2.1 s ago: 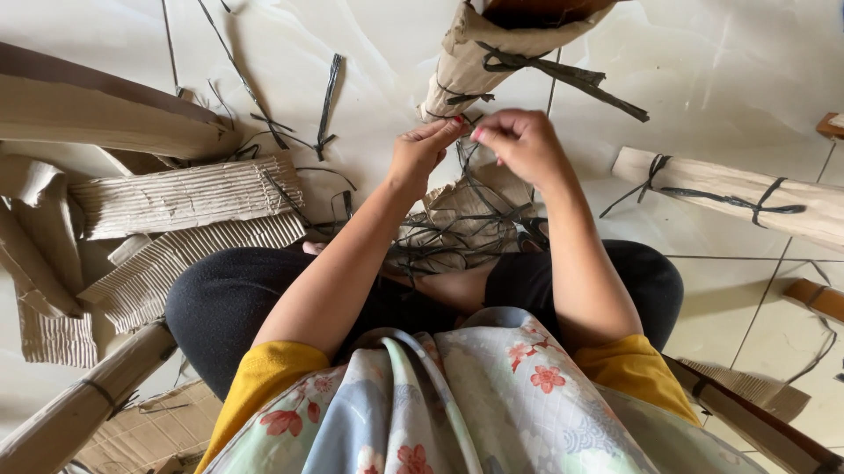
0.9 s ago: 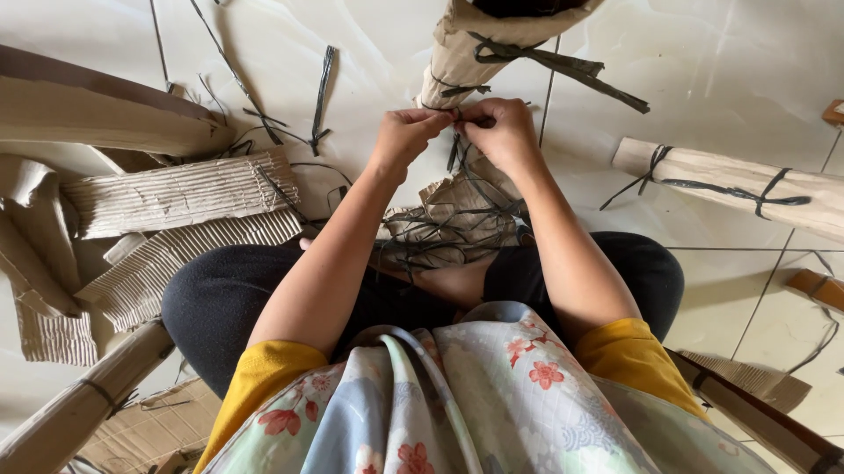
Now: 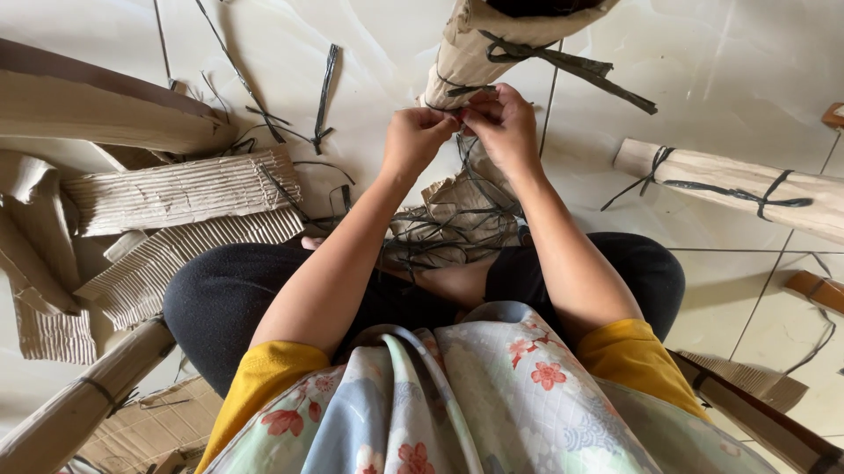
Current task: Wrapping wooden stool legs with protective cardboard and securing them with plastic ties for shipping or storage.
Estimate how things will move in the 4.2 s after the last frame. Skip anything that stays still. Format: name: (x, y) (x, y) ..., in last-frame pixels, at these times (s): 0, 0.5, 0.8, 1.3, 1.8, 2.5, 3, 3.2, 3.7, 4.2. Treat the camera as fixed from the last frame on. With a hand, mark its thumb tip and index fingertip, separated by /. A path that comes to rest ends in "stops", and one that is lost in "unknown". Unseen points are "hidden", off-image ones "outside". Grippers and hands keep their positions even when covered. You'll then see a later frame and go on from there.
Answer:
left hand: (452, 124)/(450, 131) (448, 125)/(447, 117) (447, 123)/(446, 127) (451, 128)/(449, 129) (442, 131)/(441, 124) (435, 127)/(436, 136) (429, 129)/(425, 131) (428, 133)/(425, 138) (424, 136)/(419, 139) (422, 140)/(421, 141)
right hand: (463, 116)/(471, 101) (475, 126)/(474, 99) (472, 122)/(471, 99) (474, 121)/(473, 102) (463, 119)/(459, 116) (481, 115)/(480, 105) (481, 109)/(479, 100) (484, 105)/(480, 102) (489, 97)/(481, 103) (484, 105)/(489, 118)

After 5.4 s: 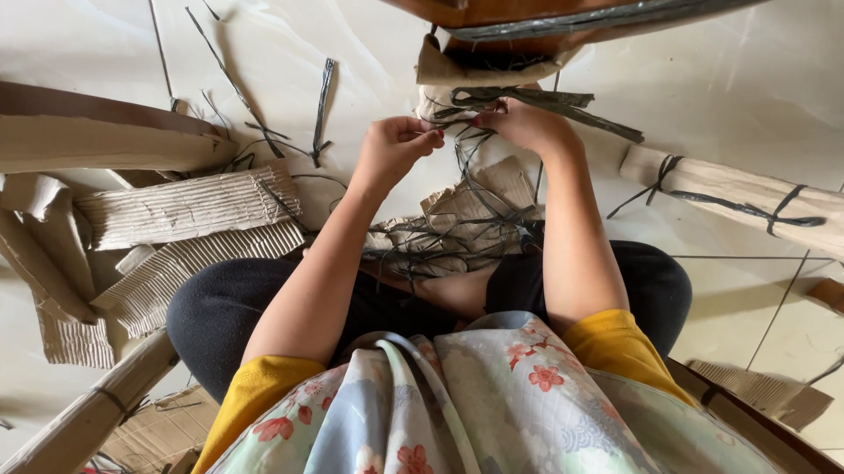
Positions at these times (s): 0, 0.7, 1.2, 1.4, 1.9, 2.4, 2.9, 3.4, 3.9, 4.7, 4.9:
wooden stool with cardboard wrapping: (514, 29) (507, 31) (499, 31) (494, 33) (493, 34) (454, 42) (520, 18) outside outside (349, 4) (333, 4)
left hand: (440, 137)/(437, 134) (434, 130)/(432, 128) (434, 127)/(433, 131) (429, 125)/(434, 134) (428, 140)/(435, 146) (424, 171)/(411, 145) (440, 222)/(453, 205) (445, 198)/(460, 175) (453, 216)/(445, 208) (576, 280)/(605, 274) (598, 292)/(627, 289)
right hand: (477, 120)/(494, 130) (475, 133)/(481, 131) (477, 125)/(471, 133) (479, 115)/(477, 132) (470, 116)/(473, 122) (488, 101)/(492, 84) (472, 127)/(528, 36) (463, 130)/(492, 100) (442, 193)/(484, 156) (592, 23)/outside (582, 19)/outside

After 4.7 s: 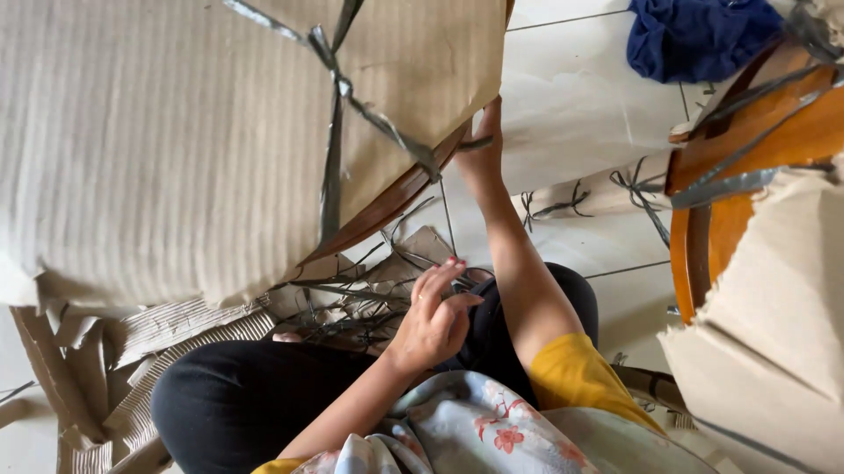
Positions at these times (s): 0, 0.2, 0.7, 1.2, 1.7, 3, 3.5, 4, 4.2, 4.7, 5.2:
wooden stool with cardboard wrapping: (277, 145) (265, 148) (279, 124) (310, 125) (383, 110) (458, 54) (457, 17) (404, 17) (372, 38) (359, 77) (344, 81)
left hand: (462, 303)/(479, 293) (472, 307)/(495, 301) (387, 328)/(317, 308) (381, 310)/(311, 282) (368, 273)/(297, 244) (333, 194)/(255, 151) (341, 177)/(280, 130) (368, 200)/(352, 157) (364, 215)/(350, 174) (374, 223)/(384, 201) (368, 214)/(369, 206)
right hand: (452, 118)/(480, 90) (441, 117)/(465, 93) (464, 144)/(483, 119) (468, 162)/(485, 131) (474, 167)/(494, 140) (477, 194)/(480, 162) (466, 178)/(493, 143) (412, 170)/(444, 141) (388, 187)/(422, 161) (391, 200)/(408, 186) (375, 212)/(394, 192)

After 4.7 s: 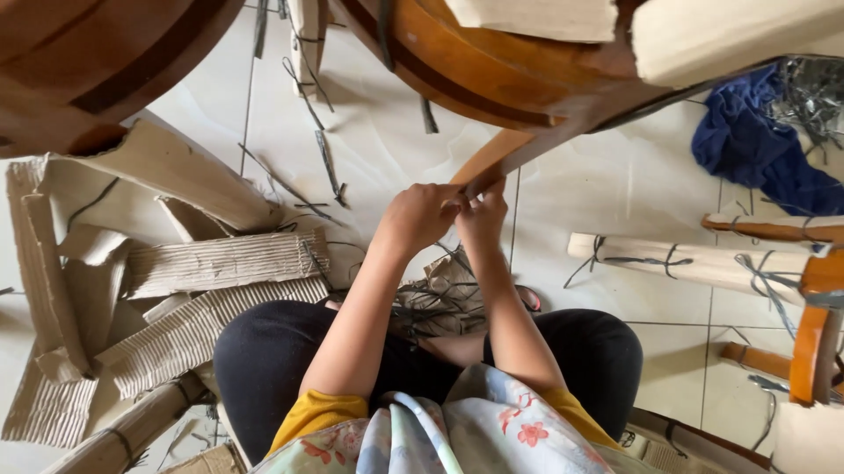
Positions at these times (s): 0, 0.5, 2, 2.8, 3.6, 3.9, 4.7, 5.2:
wooden stool with cardboard wrapping: (527, 72) (494, 69) (511, 143) stops
corrugated cardboard strip: (224, 263) (224, 263) (198, 279) (359, 210) (453, 239) (446, 236) (443, 205) (438, 203)
left hand: (451, 211)/(461, 194) (428, 203)/(427, 196) (394, 305)/(403, 306) (394, 256)/(369, 235) (394, 287)/(378, 257) (429, 276)/(408, 241) (461, 304)/(465, 281) (432, 334)/(430, 335)
right hand: (455, 195)/(477, 187) (436, 203)/(459, 189) (311, 273)/(295, 252) (444, 266)/(446, 254) (439, 229)/(454, 219) (436, 225)/(449, 220) (448, 221)/(458, 223) (464, 241)/(474, 224)

